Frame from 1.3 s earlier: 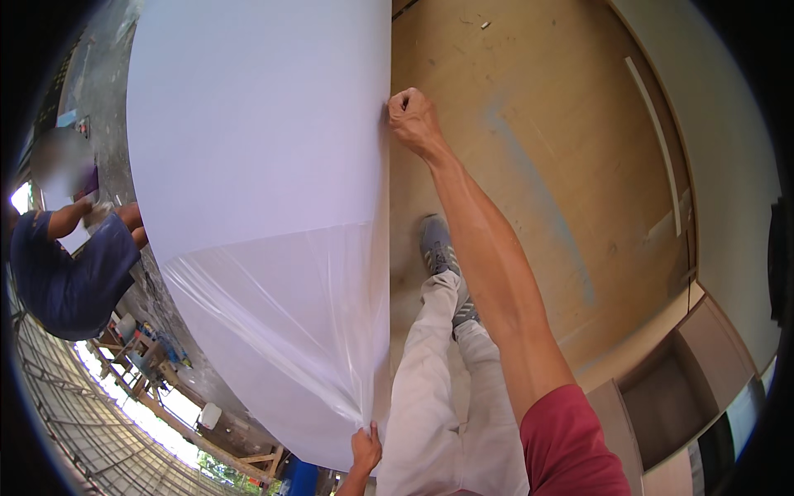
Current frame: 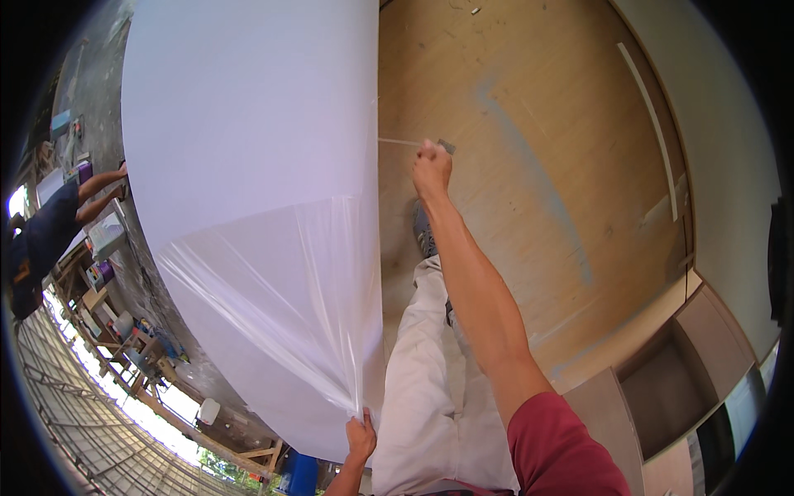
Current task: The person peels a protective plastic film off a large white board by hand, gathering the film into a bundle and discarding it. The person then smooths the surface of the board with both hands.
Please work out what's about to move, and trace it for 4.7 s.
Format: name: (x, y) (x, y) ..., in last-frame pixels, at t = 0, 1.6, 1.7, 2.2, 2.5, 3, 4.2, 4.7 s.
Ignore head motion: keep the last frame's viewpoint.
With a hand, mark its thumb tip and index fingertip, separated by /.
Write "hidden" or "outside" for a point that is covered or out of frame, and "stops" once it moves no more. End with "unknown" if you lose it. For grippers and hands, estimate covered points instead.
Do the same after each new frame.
clear plastic film: (292, 285) (286, 291) (286, 291) (287, 295) (284, 288) (286, 290) (290, 299) (296, 331)
left hand: (366, 407)/(368, 422) (360, 431)/(363, 445) (361, 430)/(363, 444) (361, 433)/(362, 446) (359, 427)/(361, 440) (358, 426)/(361, 438) (351, 424)/(356, 422) (345, 441)/(346, 429)
right hand: (425, 139)/(417, 152) (386, 103)/(385, 98) (388, 106)/(387, 100) (424, 229)/(424, 222) (402, 162)/(403, 150) (381, 142)/(379, 133) (422, 286)/(426, 284) (421, 271)/(421, 277)

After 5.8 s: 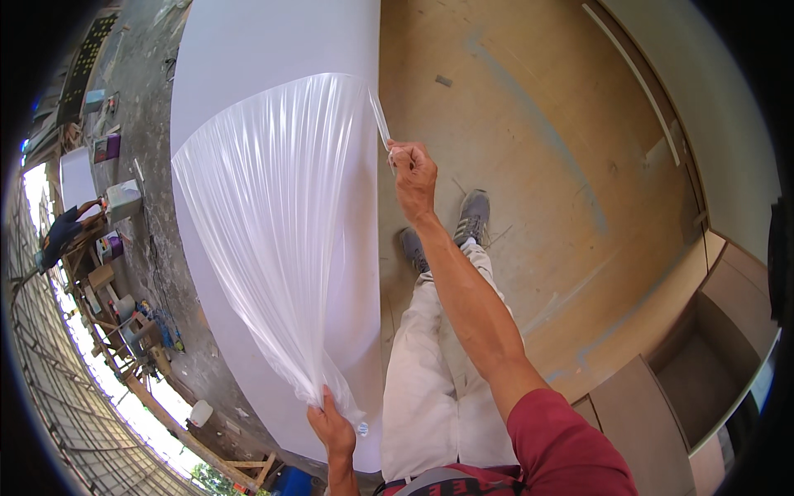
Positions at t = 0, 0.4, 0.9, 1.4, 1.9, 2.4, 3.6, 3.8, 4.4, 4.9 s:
clear plastic film: (275, 211) (283, 227) (288, 243) (297, 241) (295, 231) (299, 233) (300, 234) (305, 244) stops
left hand: (321, 388)/(331, 383) (332, 405)/(344, 404) (352, 421)/(359, 418) (365, 434)/(371, 438) (382, 417)/(383, 421) (392, 418)/(391, 420) (395, 413)/(396, 413) (395, 410)/(394, 409) (394, 409)/(395, 409) (387, 431)/(384, 432)
right hand: (399, 147)/(392, 162) (396, 153)/(394, 162) (404, 181)/(403, 191) (460, 173)/(461, 178) (386, 92)/(388, 96) (391, 97)/(390, 108) (402, 105)/(400, 114) (401, 95)/(394, 100) (401, 136)/(399, 145) (419, 144)/(416, 139)

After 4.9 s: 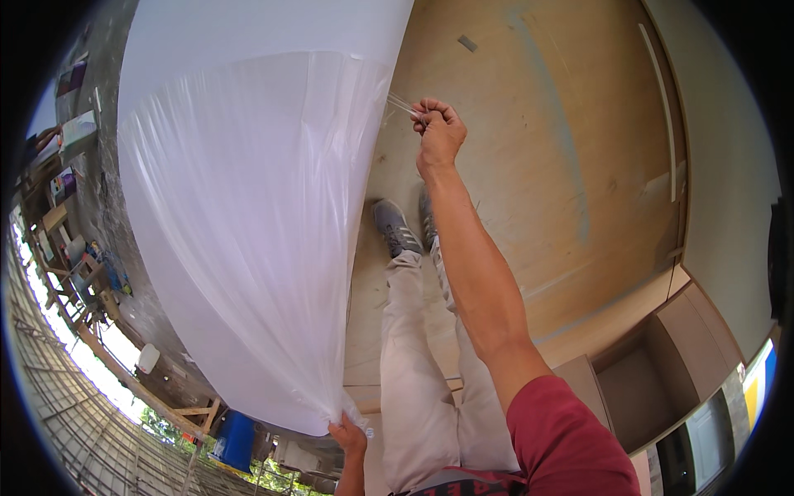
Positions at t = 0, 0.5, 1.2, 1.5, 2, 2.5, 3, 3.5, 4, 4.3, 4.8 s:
clear plastic film: (261, 201) (260, 205) (271, 187) (266, 181) (262, 203) (260, 233) (258, 247) (270, 259) (270, 253) (262, 250) (274, 301)
left hand: (342, 411)/(338, 410) (334, 404)/(333, 404) (327, 390)/(332, 389) (325, 386)/(331, 386) (323, 417)/(326, 409) (321, 424)/(326, 416) (342, 421)/(346, 425) (365, 425)/(363, 428) (396, 411)/(386, 397) (341, 382)/(344, 364) (255, 341)/(233, 329)
right hand: (427, 111)/(425, 104) (434, 162)/(425, 155) (472, 297)/(470, 290) (569, 267)/(571, 263) (384, 170)/(388, 172) (356, 197)/(345, 200) (339, 221)/(331, 222) (291, 285)/(329, 266) (288, 320)/(306, 298) (301, 324)/(307, 318) (306, 362)/(313, 358)

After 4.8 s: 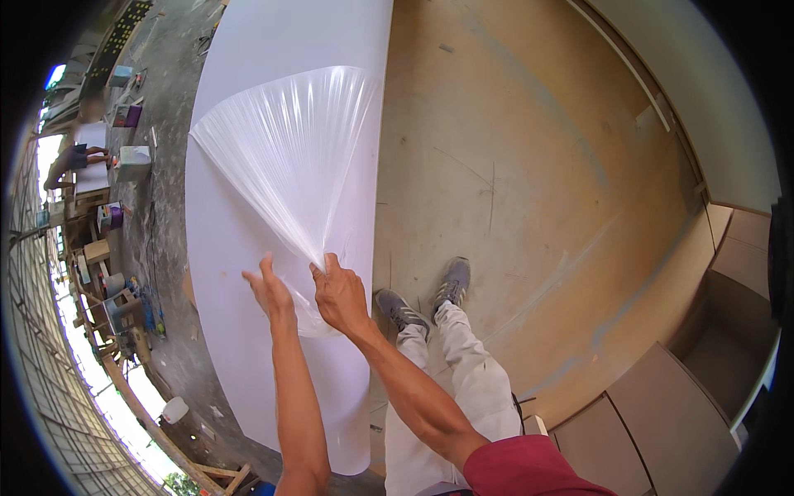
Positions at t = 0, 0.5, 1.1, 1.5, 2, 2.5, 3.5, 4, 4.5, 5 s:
clear plastic film: (295, 174) (292, 176) (294, 202) (292, 229) (307, 222) (302, 227) stops
left hand: (268, 254)/(251, 269) (330, 218)/(276, 225) (314, 272)/(302, 278) (328, 306)/(316, 313) (360, 310)/(338, 314) (348, 311)/(339, 319) stops
right hand: (317, 267)/(327, 271) (312, 312)/(321, 314) (343, 351)/(340, 343) (443, 288)/(441, 288) (391, 134)/(399, 132) (381, 124)/(384, 124) (407, 117)/(405, 122) (389, 117)/(390, 125) (405, 130)/(400, 140) (393, 114)/(394, 112)

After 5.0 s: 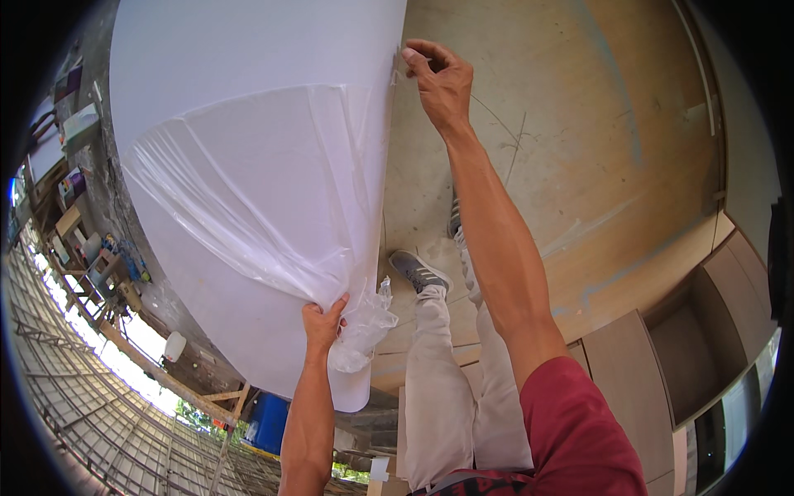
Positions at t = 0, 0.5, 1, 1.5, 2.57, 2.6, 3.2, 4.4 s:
right hand: (406, 55)/(407, 49) (396, 44)/(399, 34) (395, 50)/(397, 41) (395, 52)/(398, 44) (395, 59)/(396, 50) (395, 59)/(396, 50) (396, 54)/(396, 48) (400, 54)/(405, 53)

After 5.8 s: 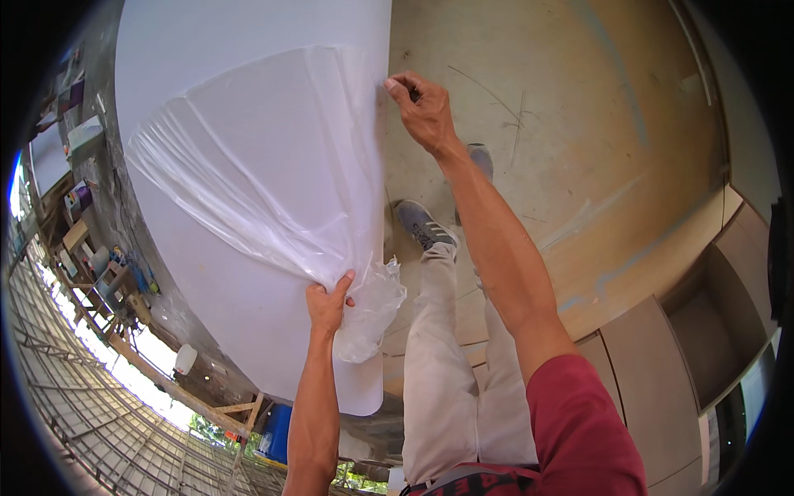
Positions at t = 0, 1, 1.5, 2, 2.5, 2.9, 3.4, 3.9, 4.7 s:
right hand: (393, 86)/(394, 92) (397, 56)/(395, 57) (383, 62)/(384, 66) (385, 59)/(385, 66) (381, 57)/(382, 67) (383, 56)/(384, 67) (386, 57)/(384, 63) (385, 58)/(389, 78) (387, 57)/(384, 65)

